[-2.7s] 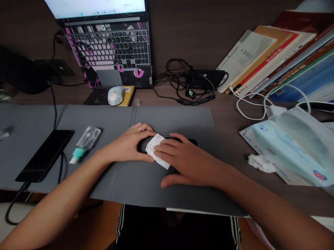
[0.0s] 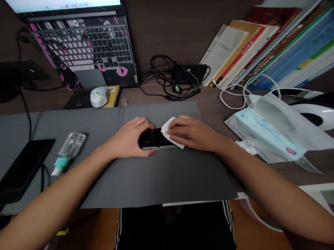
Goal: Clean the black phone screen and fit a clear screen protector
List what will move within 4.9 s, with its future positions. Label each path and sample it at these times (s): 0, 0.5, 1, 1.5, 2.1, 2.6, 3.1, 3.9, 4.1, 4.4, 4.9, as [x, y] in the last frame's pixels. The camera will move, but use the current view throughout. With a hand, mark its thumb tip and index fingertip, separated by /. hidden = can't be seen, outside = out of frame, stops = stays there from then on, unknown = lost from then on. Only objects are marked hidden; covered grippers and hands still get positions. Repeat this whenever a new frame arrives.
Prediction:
white folded cleaning wipe: [171, 132] [161, 136] [165, 129] [162, 131] [162, 130] [158, 135] [157, 136] [153, 138] [155, 135] [151, 138] [152, 137]
right hand: [170, 139]/[166, 138] [167, 141]/[162, 142] [166, 139]/[163, 140] [164, 140]/[161, 140] [165, 140]/[160, 141] [163, 144]/[158, 143] [164, 145]/[158, 142] [160, 149]/[153, 144] [159, 152]/[152, 142] [156, 157]/[147, 143] [157, 160]/[150, 145]

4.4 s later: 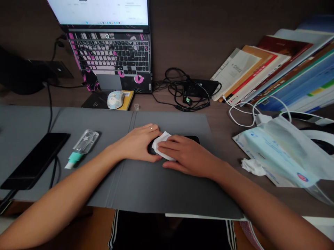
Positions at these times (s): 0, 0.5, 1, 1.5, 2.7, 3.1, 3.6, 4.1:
white folded cleaning wipe: [161, 145] [163, 145] [170, 140] [167, 144] [175, 141] [173, 143] [179, 143] [181, 143]
left hand: [161, 155]/[162, 142] [161, 155]/[161, 142] [165, 159]/[168, 139] [160, 158]/[165, 140] [156, 158]/[158, 141] stops
right hand: [165, 165]/[157, 150] [166, 168]/[159, 152] [171, 155]/[166, 150] [172, 161]/[167, 152] [176, 151]/[175, 151] [177, 151]/[174, 151] [181, 148]/[180, 150] [180, 146]/[179, 148]

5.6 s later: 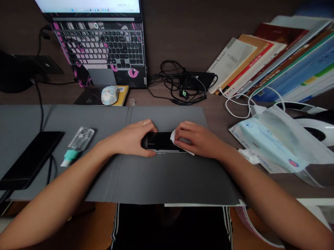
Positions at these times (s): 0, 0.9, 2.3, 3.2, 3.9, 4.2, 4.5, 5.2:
white folded cleaning wipe: [175, 138] [175, 138] [167, 137] [162, 142] [152, 146] [158, 159] [163, 156] [158, 153]
left hand: [154, 152]/[155, 136] [155, 152]/[155, 136] [155, 153]/[156, 136] [152, 147]/[157, 133] [148, 128]/[154, 131] [154, 129]/[157, 133] [155, 128]/[159, 133] [157, 129]/[159, 133]
right hand: [175, 143]/[175, 144] [176, 144]/[175, 148] [168, 154]/[162, 141] [160, 161]/[155, 142] [149, 164]/[149, 143] [153, 183]/[151, 151] [167, 175]/[158, 155] unknown

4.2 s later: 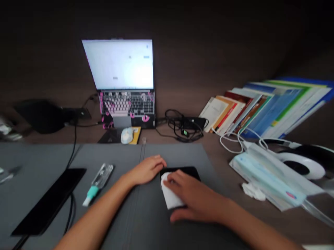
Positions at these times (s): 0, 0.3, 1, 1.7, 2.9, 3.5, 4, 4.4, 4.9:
white folded cleaning wipe: [170, 192] [174, 188] [169, 185] [165, 183] [169, 175] [168, 176] [183, 170] [184, 180] [167, 178]
right hand: [169, 218]/[163, 184] [179, 210]/[169, 188] unknown

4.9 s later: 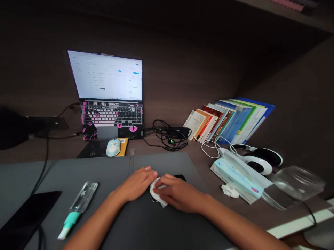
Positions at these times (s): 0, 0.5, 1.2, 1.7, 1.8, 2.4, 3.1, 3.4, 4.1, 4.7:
white folded cleaning wipe: [158, 192] [178, 184] [161, 193] [177, 165] [179, 160] stops
left hand: [156, 173]/[157, 182] [155, 169]/[156, 180] [152, 166]/[156, 179] [158, 178]/[158, 180] [161, 187]/[158, 180] [156, 199]/[160, 177] [153, 198]/[159, 178] [152, 198]/[158, 178] [153, 198]/[159, 179] [154, 201]/[159, 178]
right hand: [161, 195]/[154, 195] [179, 187]/[175, 190] [165, 196]/[157, 199] [180, 166]/[176, 167] [181, 161]/[177, 162] [177, 173]/[173, 175] [175, 175]/[170, 176] [174, 177]/[169, 177] [172, 203]/[167, 178] [172, 202]/[166, 178]

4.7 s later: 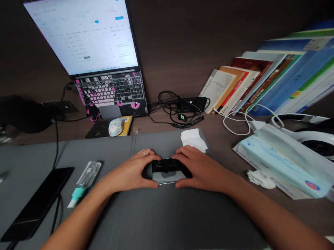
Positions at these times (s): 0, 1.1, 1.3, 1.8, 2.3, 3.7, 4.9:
white folded cleaning wipe: [194, 140] [194, 140] [194, 140] [194, 140] [194, 140] [188, 141] [183, 160]
clear screen protector: [170, 171] [167, 170] [160, 170] [159, 170] [160, 169] [153, 141] [154, 142]
left hand: [156, 185]/[162, 161] [155, 187]/[158, 163] [155, 184]/[155, 162] [155, 182]/[156, 160] [156, 183]/[155, 160] [149, 151]/[144, 135] [147, 146]/[150, 146]
right hand: [176, 188]/[171, 161] [164, 193]/[161, 166] [151, 195]/[152, 165] [147, 201]/[149, 162] [148, 200]/[152, 163] [182, 145]/[181, 138] [181, 162]/[179, 160]

